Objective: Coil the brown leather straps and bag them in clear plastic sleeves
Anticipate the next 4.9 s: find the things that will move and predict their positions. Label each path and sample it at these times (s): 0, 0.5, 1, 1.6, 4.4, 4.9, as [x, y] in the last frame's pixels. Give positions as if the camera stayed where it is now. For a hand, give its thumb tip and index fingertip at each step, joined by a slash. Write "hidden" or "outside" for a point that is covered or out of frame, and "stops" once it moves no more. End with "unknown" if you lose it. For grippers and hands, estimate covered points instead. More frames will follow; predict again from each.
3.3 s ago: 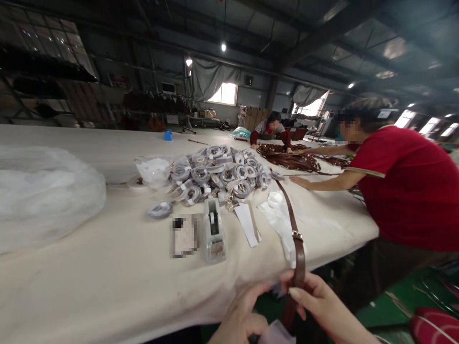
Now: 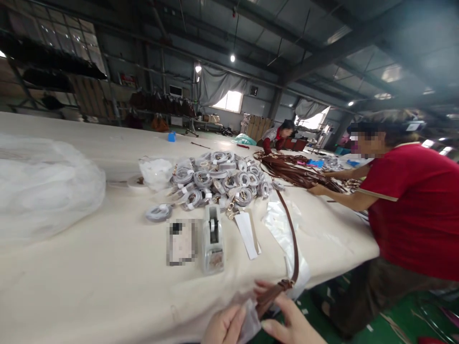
brown leather strap: [288, 283] [287, 267] [264, 289] [270, 305] [275, 284] [272, 310]
clear plastic sleeve: [249, 322] [239, 338] [240, 339] outside hidden hidden
left hand: [249, 309]/[248, 337] [238, 314]/outside [239, 315]/outside [241, 318]/outside unknown
right hand: [269, 326]/[258, 298] [277, 274]/[265, 269] [283, 273]/[269, 270] [273, 297]/[270, 289] [273, 290]/[266, 297] [282, 286]/[269, 286]

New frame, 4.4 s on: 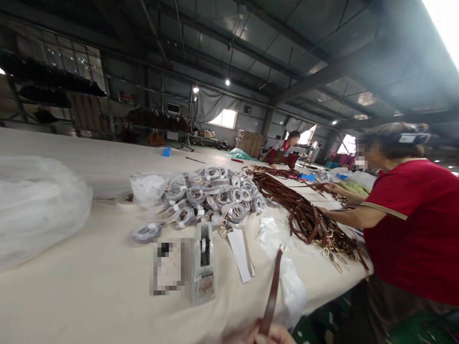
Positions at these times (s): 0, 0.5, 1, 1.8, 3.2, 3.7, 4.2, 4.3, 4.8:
brown leather strap: [269, 311] [267, 343] [289, 320] outside outside outside outside outside outside
right hand: [267, 318]/[260, 327] [276, 312]/[263, 314] [310, 268]/[287, 271] [258, 340]/outside [280, 330]/outside outside [274, 341]/outside [270, 333]/outside outside

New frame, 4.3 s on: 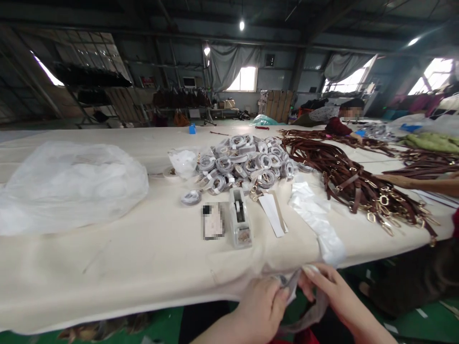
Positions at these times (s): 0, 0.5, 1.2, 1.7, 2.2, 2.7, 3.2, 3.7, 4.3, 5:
brown leather strap: [298, 296] [278, 292] [287, 302] [276, 289] [249, 250] [288, 295] [280, 329] [279, 305] outside [284, 306]
clear plastic sleeve: [303, 301] [278, 292] [287, 302] [276, 289] [257, 263] [297, 298] [283, 327] [279, 305] outside [284, 306]
left hand: [285, 291]/[286, 308] [268, 261]/[290, 299] [284, 273]/[289, 319] [261, 251]/[285, 292] [241, 232]/[247, 225] [297, 318]/[284, 302] [291, 308]/outside [268, 260]/[286, 305] outside/[302, 304] [267, 271]/[269, 286]
right hand: [304, 274]/[299, 287] [279, 300]/[268, 295] [306, 280]/[298, 272] [275, 307]/[277, 311] unknown

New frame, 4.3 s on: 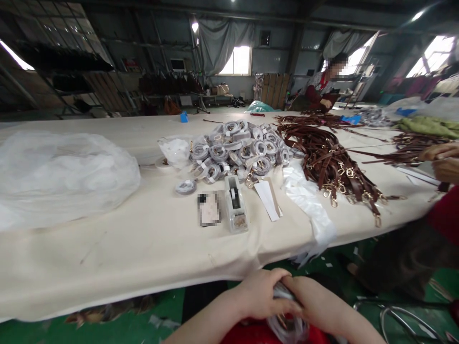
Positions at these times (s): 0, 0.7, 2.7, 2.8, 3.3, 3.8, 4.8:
brown leather strap: [287, 313] [277, 281] [273, 295] [275, 297] [273, 319] [272, 329] [275, 342]
clear plastic sleeve: [287, 313] [277, 281] [275, 294] [277, 296] [279, 314] [276, 323] outside
white paper strip: [267, 200] [267, 200] [261, 199] [262, 202] [276, 217] [273, 319] [279, 308]
left hand: [299, 316]/[294, 279] [261, 252]/[263, 265] [271, 293]/[275, 293] [270, 291]/[276, 292] [273, 294]/[280, 292] [277, 291]/[285, 301] [282, 299]/[290, 312]
right hand: [288, 305]/[282, 297] [278, 281]/[272, 270] [280, 220]/[275, 217] [280, 225]/[274, 222] [292, 229]/[289, 221] [311, 330]/[327, 342] [294, 321]/[294, 336]

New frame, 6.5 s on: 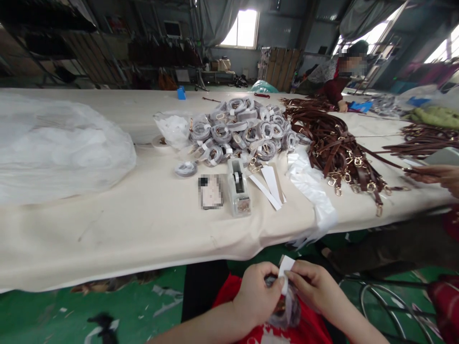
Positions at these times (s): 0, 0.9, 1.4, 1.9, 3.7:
brown leather strap: [285, 307] [287, 309] [270, 304] [266, 306] [256, 273]
clear plastic sleeve: [288, 308] [291, 309] [272, 304] [269, 301] [259, 272]
white paper strip: [285, 271] [286, 276] [271, 276] [264, 284] [251, 267]
left hand: [281, 281]/[280, 286] [283, 290]/[281, 278] [268, 281]/[271, 278] [269, 273]/[272, 280] [252, 255]/[255, 256]
right hand: [286, 274]/[287, 286] [289, 282]/[293, 283] [284, 290]/[270, 289] [279, 305]/[263, 293] [251, 220]/[253, 225]

